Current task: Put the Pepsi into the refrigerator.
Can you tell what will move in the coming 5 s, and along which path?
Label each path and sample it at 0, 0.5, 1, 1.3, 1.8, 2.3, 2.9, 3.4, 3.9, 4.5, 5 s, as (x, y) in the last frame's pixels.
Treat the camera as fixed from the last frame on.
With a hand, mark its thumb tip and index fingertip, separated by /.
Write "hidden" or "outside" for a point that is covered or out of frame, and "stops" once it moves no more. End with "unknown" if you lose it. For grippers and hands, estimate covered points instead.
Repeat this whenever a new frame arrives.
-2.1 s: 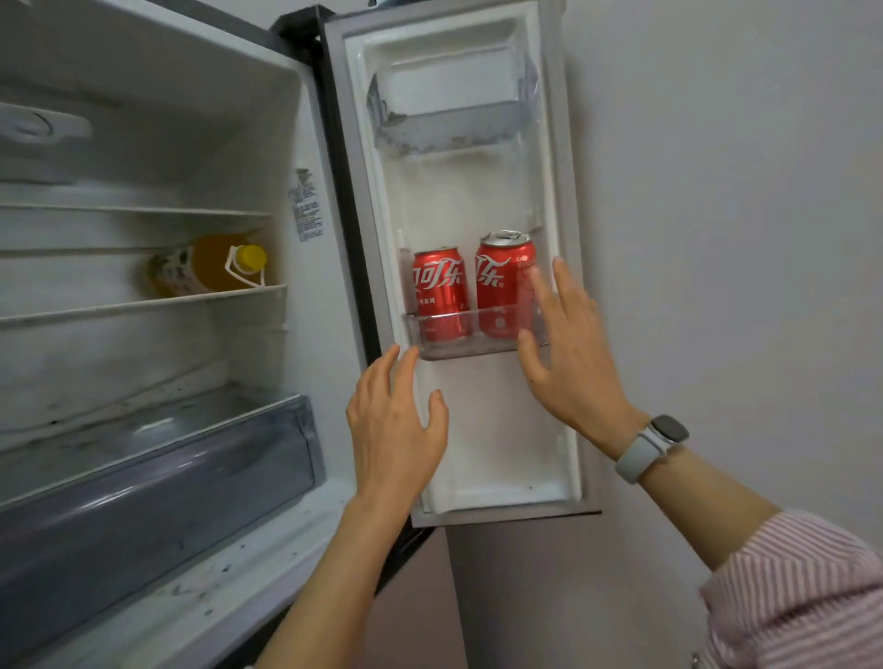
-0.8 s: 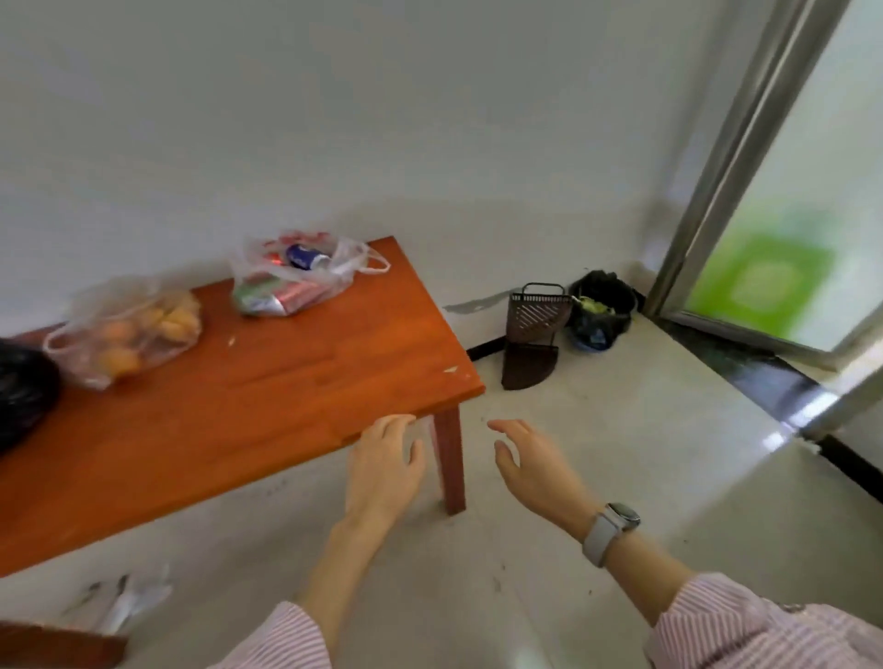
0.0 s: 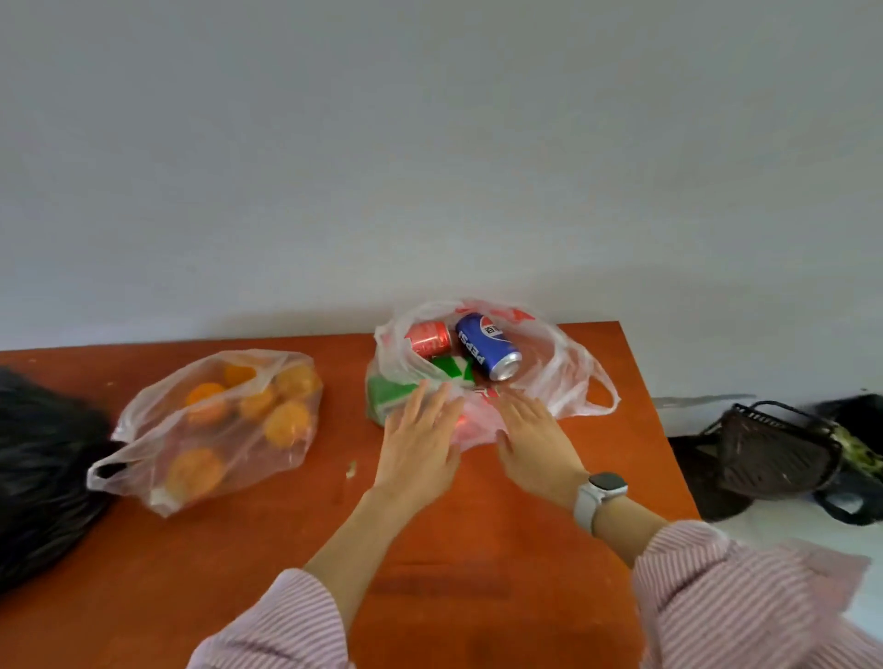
red cola can: (469, 418) (469, 418) (472, 413) (471, 409) (465, 388) (462, 441) outside hidden hidden hidden hidden
blue Pepsi can: (487, 345) (487, 345) (487, 345) (487, 345) (500, 335) (549, 438) outside hidden hidden hidden hidden
white plastic bag with red print: (483, 372) (470, 390) (475, 384) (472, 377) stops
left hand: (457, 433)/(460, 388) (409, 463)/(410, 462) (478, 443)/(455, 397) (485, 425)/(459, 387) (482, 407)/(445, 363) (472, 426)/(468, 418) outside unknown
right hand: (500, 426)/(491, 389) (500, 468)/(477, 452) (532, 423)/(529, 387) (515, 369)/(518, 346) (498, 347)/(526, 322) (534, 475)/(531, 467) outside unknown

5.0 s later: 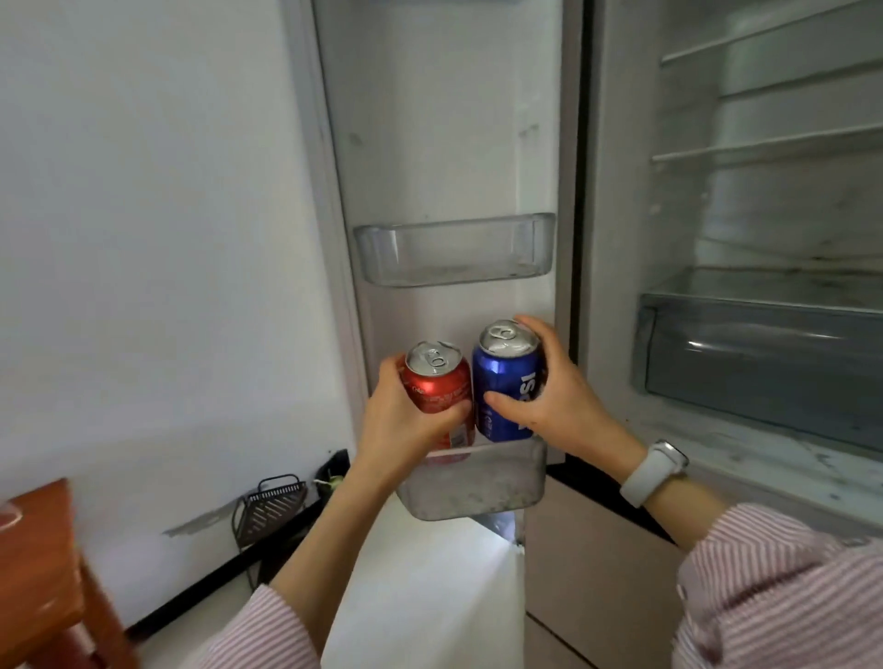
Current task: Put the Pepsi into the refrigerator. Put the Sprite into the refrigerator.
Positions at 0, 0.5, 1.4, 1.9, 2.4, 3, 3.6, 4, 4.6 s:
red cola can: (437, 400) (443, 437) stops
blue Pepsi can: (508, 382) (507, 431) (501, 414) stops
left hand: (470, 408)/(429, 363) (471, 425)/(445, 391) (427, 447)/(409, 403) outside outside outside outside outside outside
right hand: (485, 399)/(509, 319) (484, 428)/(490, 365) (478, 434)/(465, 400) outside outside outside outside outside outside

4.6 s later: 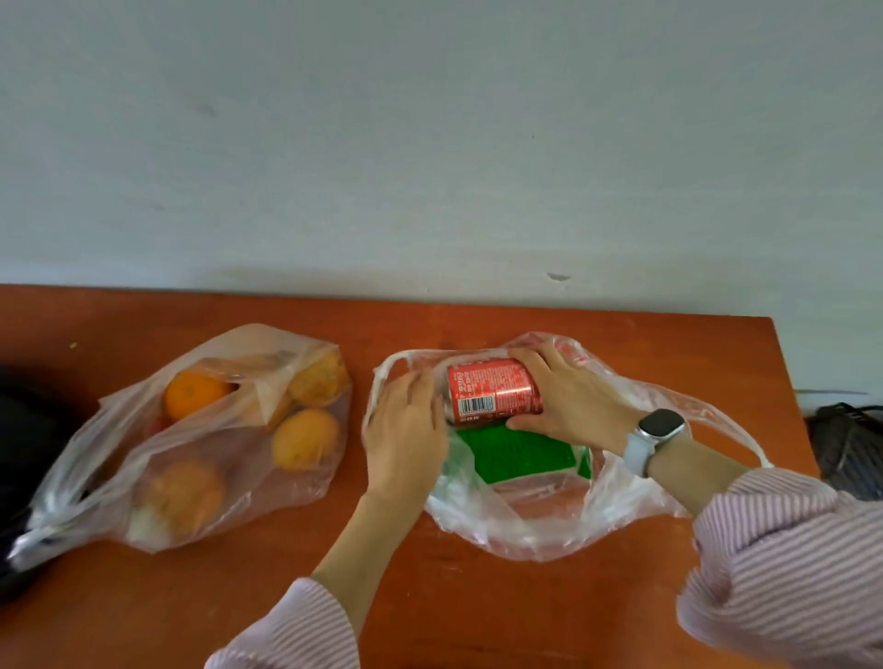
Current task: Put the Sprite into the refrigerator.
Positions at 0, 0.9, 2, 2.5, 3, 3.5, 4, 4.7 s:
red cola can: (493, 390) (469, 414) (467, 409) outside hidden hidden hidden hidden
green and white packet: (513, 455) (517, 450) (669, 444) outside hidden hidden hidden hidden
white plastic bag with red print: (524, 448) (548, 448) (548, 448) (548, 448) hidden hidden hidden hidden
left hand: (433, 393)/(429, 367) (484, 452)/(437, 379) (512, 445)/(465, 392) outside unknown
right hand: (504, 421)/(505, 343) (558, 477)/(542, 399) (709, 530)/(736, 445) outside unknown

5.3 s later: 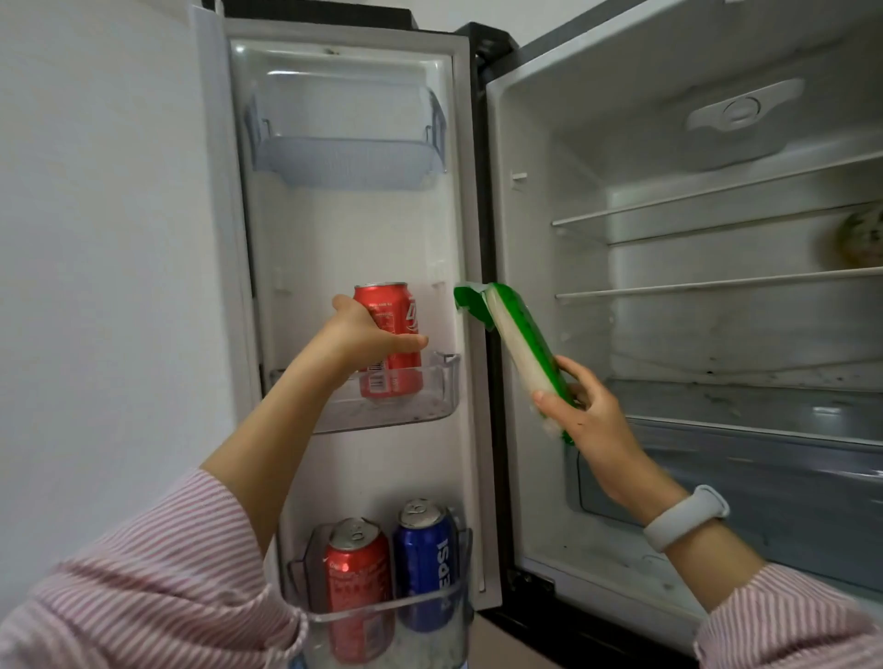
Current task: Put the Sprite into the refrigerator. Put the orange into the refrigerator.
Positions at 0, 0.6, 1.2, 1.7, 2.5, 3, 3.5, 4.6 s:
green and white packet: (528, 356) (590, 340) (794, 253) (782, 263) (781, 264) hidden hidden hidden
left hand: (428, 339)/(366, 312) (494, 305)/(470, 262) (694, 294)/(679, 264) (711, 277)/(702, 298) (702, 302)/(686, 290) outside outside outside
right hand: (533, 389)/(548, 348) (599, 373)/(621, 329) (805, 267)/(840, 235) (792, 254)/(819, 244) (808, 284)/(810, 259) outside outside outside

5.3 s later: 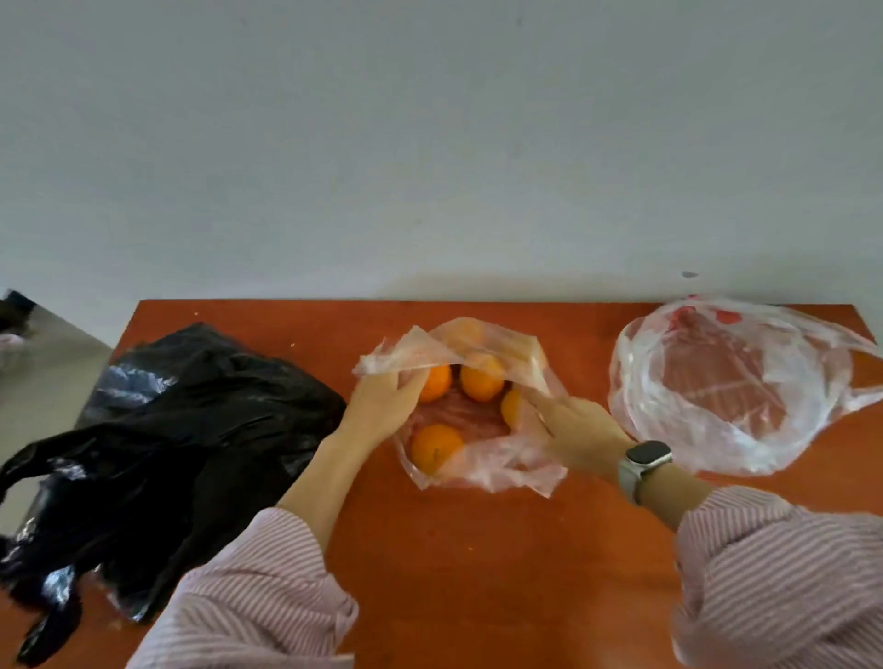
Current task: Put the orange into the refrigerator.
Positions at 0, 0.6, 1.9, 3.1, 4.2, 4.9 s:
clear plastic bag of oranges: (469, 407) (476, 375) (484, 379) (493, 375) hidden hidden
orange: (464, 338) (464, 338) (467, 332) (455, 367) hidden hidden
orange: (521, 356) (521, 356) (521, 356) (557, 357) hidden hidden
left hand: (427, 363)/(422, 379) (443, 352)/(444, 341) (488, 343)/(486, 310) (458, 348)/(450, 328) unknown
right hand: (523, 408)/(511, 381) (520, 342)/(519, 315) (539, 391)/(528, 385) (528, 379)/(572, 327) unknown

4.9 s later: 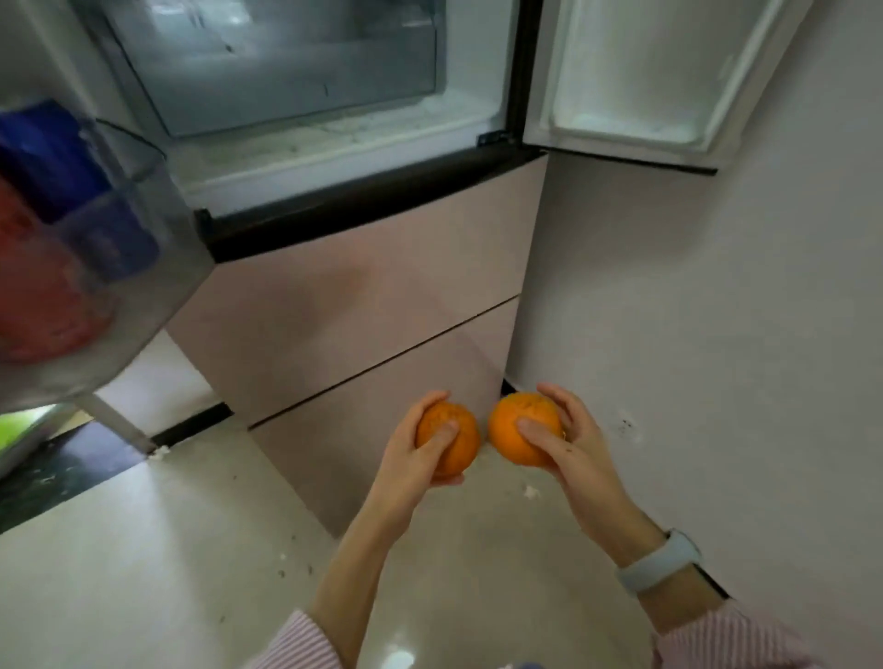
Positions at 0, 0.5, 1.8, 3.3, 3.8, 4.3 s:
orange: (447, 439) (431, 58) outside (282, 82) (283, 49) hidden
orange: (526, 428) (459, 34) outside (340, 72) (341, 36) hidden
clear plastic crisper drawer: (276, 62) (276, 62) (334, 64) (336, 55) stops
left hand: (453, 415)/(452, 388) (452, 41)/(436, 41) outside (294, 85)/(279, 74) outside outside
right hand: (516, 420)/(531, 382) (463, 37)/outside outside (349, 87)/(319, 68) outside/(295, 8) outside

